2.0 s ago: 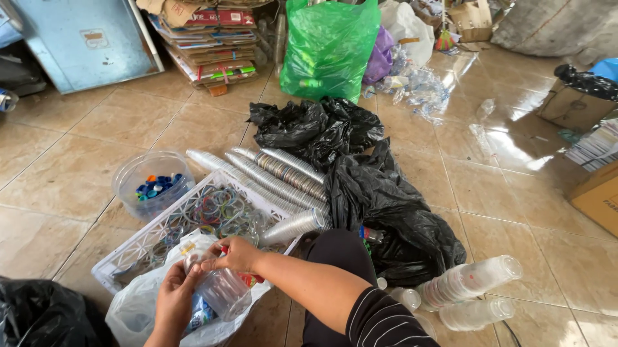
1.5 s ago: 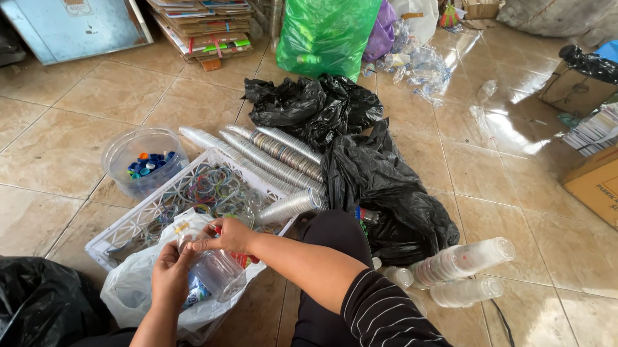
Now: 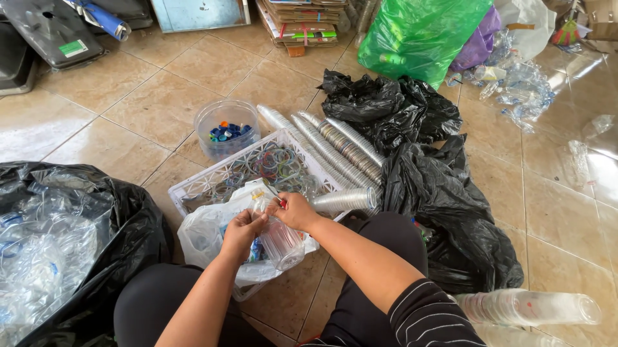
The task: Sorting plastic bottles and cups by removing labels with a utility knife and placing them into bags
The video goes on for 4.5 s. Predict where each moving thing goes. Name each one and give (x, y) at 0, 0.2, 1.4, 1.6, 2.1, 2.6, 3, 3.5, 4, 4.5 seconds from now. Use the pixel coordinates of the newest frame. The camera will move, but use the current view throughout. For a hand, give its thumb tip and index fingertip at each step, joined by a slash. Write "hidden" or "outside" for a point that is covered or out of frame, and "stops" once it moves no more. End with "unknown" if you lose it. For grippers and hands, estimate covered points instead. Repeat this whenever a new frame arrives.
clear plastic bottle with yellow neck ring: (276, 231) (276, 231) (274, 224) (269, 228) (271, 235) (272, 225) (268, 221) (270, 223) (263, 209) (259, 211)
red utility knife: (281, 201) (280, 201) (291, 205) (286, 205) (284, 207) (290, 203) (289, 203) (287, 203) (296, 214) (287, 208)
left hand: (268, 215)/(265, 219) (269, 214)/(264, 219) (270, 218)/(264, 216) (267, 214)/(257, 200) (264, 212)/(255, 208) (266, 210)/(257, 207) (256, 208)/(246, 203) (255, 206)/(252, 208) (253, 211)/(256, 208) (254, 213)/(253, 212)

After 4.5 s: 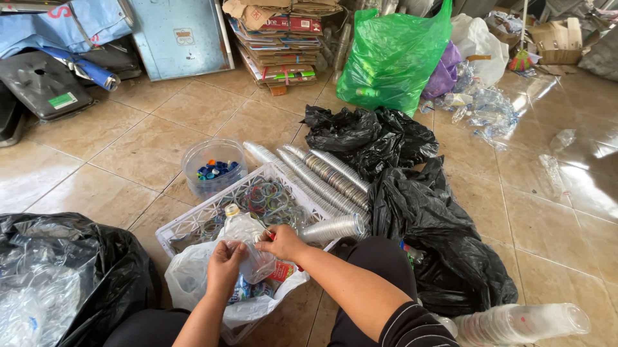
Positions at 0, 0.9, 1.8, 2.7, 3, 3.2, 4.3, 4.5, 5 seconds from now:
clear plastic bottle with yellow neck ring: (247, 245) (241, 230) (243, 223) (238, 230) (241, 229) (240, 233) (245, 254) (248, 255) (261, 247)
red utility knife: (275, 239) (281, 246) (284, 246) (278, 250) (279, 249) (279, 254) (277, 250) (274, 245) (292, 247)
right hand: (257, 247)/(263, 244) (259, 247)/(260, 245) (259, 241)/(263, 241) (254, 249)/(261, 247) (255, 248)/(263, 246) (253, 255)/(260, 250) (253, 249)/(257, 247) (254, 245)/(260, 243) (263, 235)/(268, 230)

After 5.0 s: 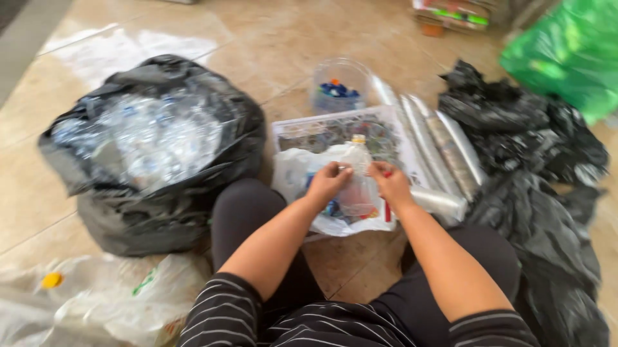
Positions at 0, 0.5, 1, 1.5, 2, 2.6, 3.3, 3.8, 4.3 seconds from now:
clear plastic bottle with yellow neck ring: (358, 178) (280, 107) (197, 152) hidden hidden hidden hidden hidden hidden
red utility knife: (388, 193) (395, 196) (386, 200) (387, 196) (424, 185) (514, 236) (477, 283) (485, 268) (494, 256)
small Coca-Cola plastic bottle: (493, 267) (493, 267) (493, 267) (493, 267) (493, 267) (493, 267) (493, 267) (493, 267) (507, 263)
left hand: (350, 170)/(349, 168) (280, 117)/(270, 111) (189, 135)/(191, 136) (301, 160)/(300, 148) (324, 191)/(327, 182) (334, 188)/(337, 181) (343, 200)/(348, 191) unknown
right hand: (367, 169)/(372, 167) (383, 163)/(384, 169) (373, 168)/(370, 170) (375, 180)/(377, 174) (439, 154)/(437, 151) (545, 217)/(539, 213) (490, 264)/(489, 270) (475, 264)/(484, 265) (479, 253)/(501, 256)

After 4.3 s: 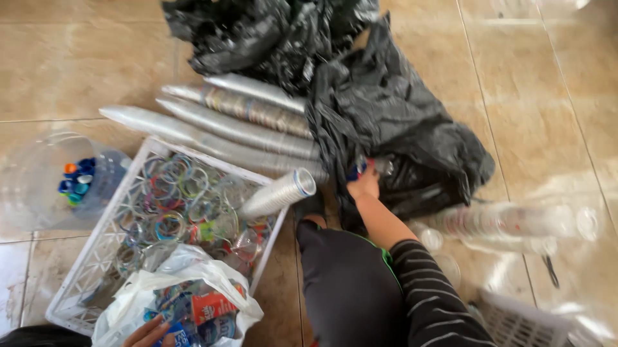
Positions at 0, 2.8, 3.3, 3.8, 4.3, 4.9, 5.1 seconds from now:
red utility knife: (364, 174) (389, 163) (264, 329) outside outside outside outside
small Coca-Cola plastic bottle: (378, 168) (374, 161) (172, 276) outside outside outside outside
left hand: (171, 334)/(167, 328) outside outside outside outside outside outside
right hand: (353, 185)/(369, 167) (372, 179)/(387, 164) (186, 346)/(201, 302) outside outside outside outside

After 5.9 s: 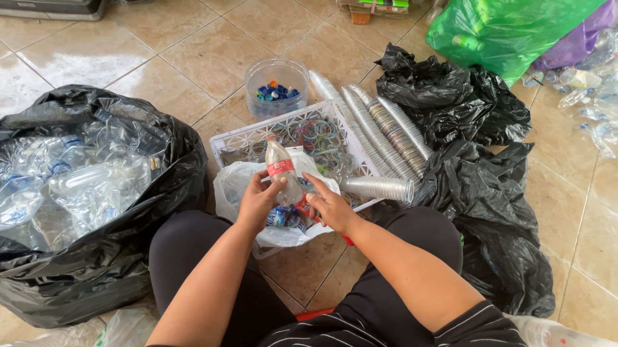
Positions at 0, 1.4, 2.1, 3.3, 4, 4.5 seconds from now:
red utility knife: (330, 218) (334, 224) (336, 207) (335, 201) stops
small Coca-Cola plastic bottle: (282, 171) (270, 169) (275, 182) stops
left hand: (284, 179)/(273, 171) (262, 177)/(258, 163) (267, 188)/(265, 177) (273, 195)/(270, 180) stops
right hand: (310, 195)/(303, 176) (313, 196)/(307, 180) (313, 187)/(313, 195) (308, 193)/(316, 197) stops

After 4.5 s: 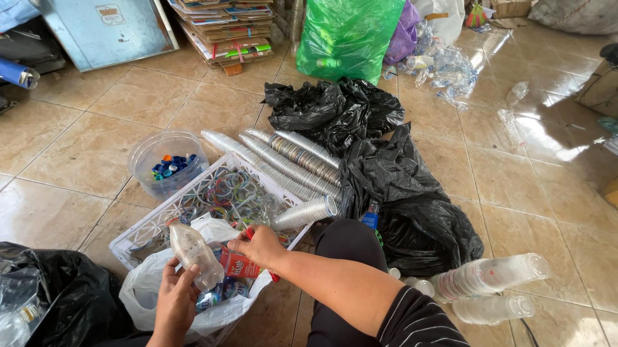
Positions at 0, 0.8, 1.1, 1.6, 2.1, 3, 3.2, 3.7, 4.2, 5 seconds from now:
small Coca-Cola plastic bottle: (195, 254) (190, 246) (195, 243) (205, 238) (207, 239) (206, 237) (208, 236) stops
left hand: (191, 269)/(185, 256) (191, 262)/(182, 248) (206, 258)/(189, 246) (210, 254)/(200, 241) (219, 268)/(221, 259) (221, 266)/(219, 259) (221, 267)/(220, 259) (222, 266)/(220, 259) (221, 266)/(220, 259) (218, 263)/(218, 254)
right hand: (231, 246)/(240, 247) (224, 244)/(228, 242) (217, 265)/(225, 244) (222, 264)/(226, 250) (224, 259)/(225, 249) (224, 258)/(223, 248) (225, 259)/(225, 248) (226, 260)/(226, 247) (226, 259)/(226, 245) (226, 255)/(225, 241)

